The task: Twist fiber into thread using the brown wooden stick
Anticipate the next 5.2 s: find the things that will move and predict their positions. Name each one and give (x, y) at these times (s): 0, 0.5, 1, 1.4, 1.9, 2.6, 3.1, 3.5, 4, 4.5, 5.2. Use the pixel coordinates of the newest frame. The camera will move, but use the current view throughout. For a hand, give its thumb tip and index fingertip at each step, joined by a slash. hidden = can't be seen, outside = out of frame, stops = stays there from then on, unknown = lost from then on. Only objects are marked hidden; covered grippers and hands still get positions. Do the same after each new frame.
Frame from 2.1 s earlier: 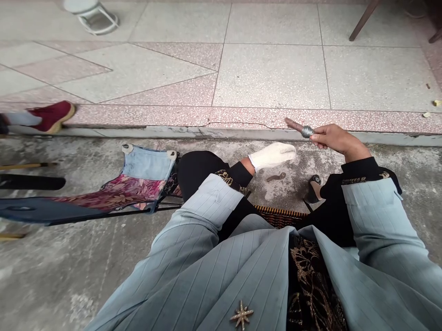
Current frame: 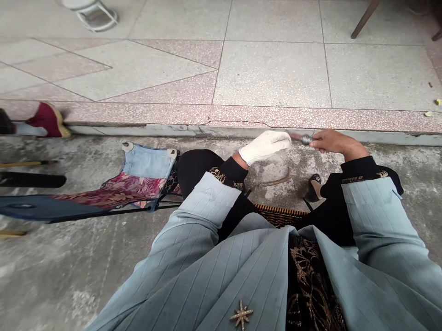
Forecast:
brown wooden stick wound with gray thread: (316, 141) (328, 123) (315, 160) (322, 127) (312, 164) (324, 129) (320, 136) (316, 142) (319, 146) (321, 124) (316, 150)
left hand: (290, 144)/(288, 150) (296, 152)/(294, 159) (291, 145)/(290, 150) (297, 157)/(292, 163) (292, 148)/(289, 154) (294, 156)/(293, 161) (294, 161)/(291, 164) (297, 149)/(292, 156) (295, 158)/(290, 164) (295, 148)/(293, 154) (296, 149)/(294, 156)
right hand: (309, 147)/(312, 150) (321, 122)/(322, 127) (314, 164)/(316, 166) (313, 126)/(318, 131) (310, 169)/(315, 170) (319, 130)/(321, 134) unknown

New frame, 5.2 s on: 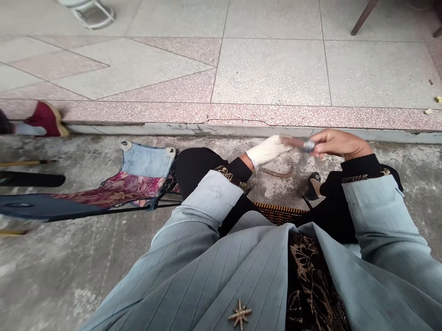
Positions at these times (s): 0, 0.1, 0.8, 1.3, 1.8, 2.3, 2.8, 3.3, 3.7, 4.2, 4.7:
brown wooden stick wound with gray thread: (316, 147) (321, 125) (315, 148) (316, 138) (311, 108) (322, 121) (322, 124) (334, 116) (319, 125) (325, 131) (321, 142)
small curved brown twig: (278, 174) (281, 174) (279, 177) (274, 168) (274, 163) (279, 154) (277, 159) (280, 161) (275, 162) (276, 161) (281, 167)
left hand: (295, 147)/(293, 154) (296, 147)/(294, 154) (291, 143)/(290, 149) (287, 140)/(281, 144) (295, 132)/(292, 143) (301, 130)/(298, 140) (305, 144)/(300, 152) (301, 141)/(299, 147) (302, 148)/(298, 155) (298, 145)/(295, 150) (297, 152)/(291, 157)
right hand: (311, 154)/(310, 156) (316, 131)/(316, 135) (313, 153)/(311, 156) (299, 144)/(305, 146) (301, 108)/(305, 114) (318, 125)/(318, 131) (311, 127)/(316, 131) (329, 119)/(323, 128) (309, 125)/(315, 132) (321, 134)/(315, 141) (306, 144)/(311, 145)

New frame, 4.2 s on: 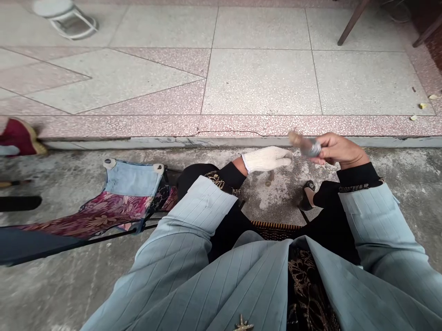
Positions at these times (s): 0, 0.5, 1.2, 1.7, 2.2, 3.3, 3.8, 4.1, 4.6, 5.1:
brown wooden stick wound with gray thread: (317, 152) (314, 155) (312, 138) (303, 172) (313, 134) (314, 150) (316, 129) (310, 136) (315, 136) (312, 131)
small curved brown twig: (269, 178) (274, 184) (268, 181) (264, 180) (266, 177) hidden (260, 177) (262, 177) stops
left hand: (291, 162)/(288, 166) (291, 168)/(284, 174) (288, 159)/(285, 163) (285, 154)/(285, 155) (291, 162)/(289, 166) (291, 166)/(288, 170) (288, 158)/(286, 161) (290, 165)/(288, 170) (287, 152)/(288, 157) (293, 167)/(291, 173)
right hand: (312, 156)/(308, 160) (300, 157)/(304, 158) (304, 139)/(309, 144) (299, 177)/(306, 179) (305, 135)/(308, 140) (300, 153)/(307, 155) (311, 129)/(312, 137) (299, 136)/(305, 142) (313, 144)/(307, 147) (303, 132)/(309, 139)

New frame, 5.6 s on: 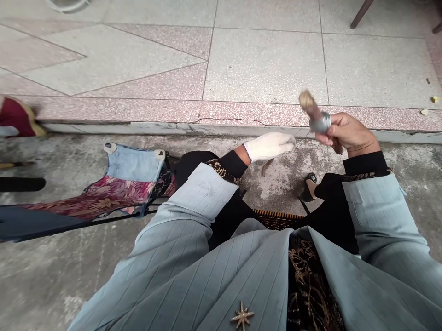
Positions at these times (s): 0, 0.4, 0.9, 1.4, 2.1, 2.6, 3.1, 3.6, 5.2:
brown wooden stick wound with gray thread: (323, 125) (316, 123) (309, 140) (310, 140) (310, 125) (308, 143) (311, 127) (316, 124) (305, 164)
small curved brown twig: (266, 167) (266, 170) (265, 167) (263, 177) (263, 168) (260, 171) (261, 168) (262, 165) (265, 168)
left hand: (291, 145)/(291, 148) (293, 152)/(292, 155) (291, 142)/(291, 145) (290, 152)/(287, 154) (292, 152)/(292, 155) (290, 144)/(292, 146) (293, 153)/(290, 158) (287, 140)/(288, 143) (291, 154)/(287, 158)
right hand: (319, 131)/(317, 137) (306, 124)/(313, 130) (304, 147)/(304, 150) (298, 144)/(304, 146) (303, 128)/(308, 133) (306, 150)/(304, 152) (301, 129)/(308, 133) (314, 133)/(312, 137) (299, 164)/(301, 161)

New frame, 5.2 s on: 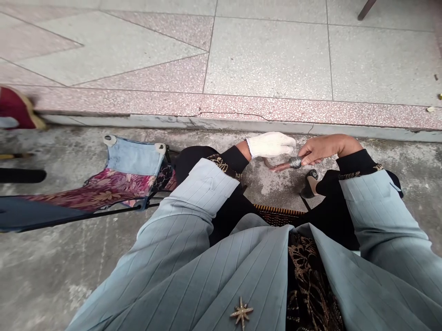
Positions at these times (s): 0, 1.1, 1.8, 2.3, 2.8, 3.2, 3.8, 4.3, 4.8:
brown wooden stick wound with gray thread: (307, 160) (312, 132) (309, 159) (313, 122) (317, 136) (314, 130) (318, 116) (309, 158) (313, 128)
left hand: (294, 150)/(289, 154) (293, 141)/(292, 144) (292, 144)/(291, 147) (296, 149)/(294, 154) unknown
right hand: (302, 160)/(304, 157) (309, 139)/(308, 141) (306, 160)/(310, 160) (305, 125)/(311, 131) (313, 143)/(313, 147) (304, 135)/(312, 139) (315, 116)/(314, 123) (308, 162)/(312, 163) (303, 132)/(310, 136)

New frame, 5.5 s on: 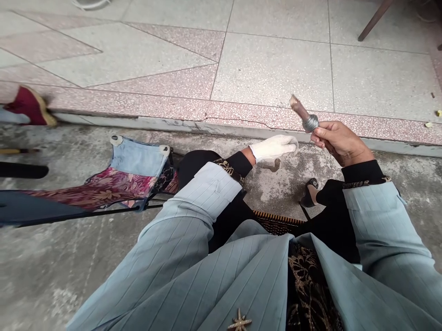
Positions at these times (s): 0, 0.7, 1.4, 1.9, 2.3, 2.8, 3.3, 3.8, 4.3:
brown wooden stick wound with gray thread: (317, 130) (315, 149) (322, 159) (315, 135) (324, 153) (323, 127) (331, 125) (322, 160) (312, 135)
small curved brown twig: (274, 167) (271, 171) (272, 175) (278, 163) (282, 163) (287, 164) (276, 162) (280, 160) (285, 158)
left hand: (296, 149)/(296, 153) (298, 151)/(297, 154) (295, 159)/(292, 163) (299, 153)/(297, 156) (295, 167)/(292, 169) (298, 150)/(298, 157) (293, 147)/(293, 151) (295, 157)/(292, 157) (294, 146)/(293, 151)
right hand: (312, 131)/(314, 138) (313, 157)/(313, 160) (306, 167)/(313, 168) (310, 138)/(312, 143) (308, 159)/(314, 161) (329, 134)/(317, 136) (327, 117)/(320, 125) (306, 170)/(312, 169) (306, 132)/(306, 138)

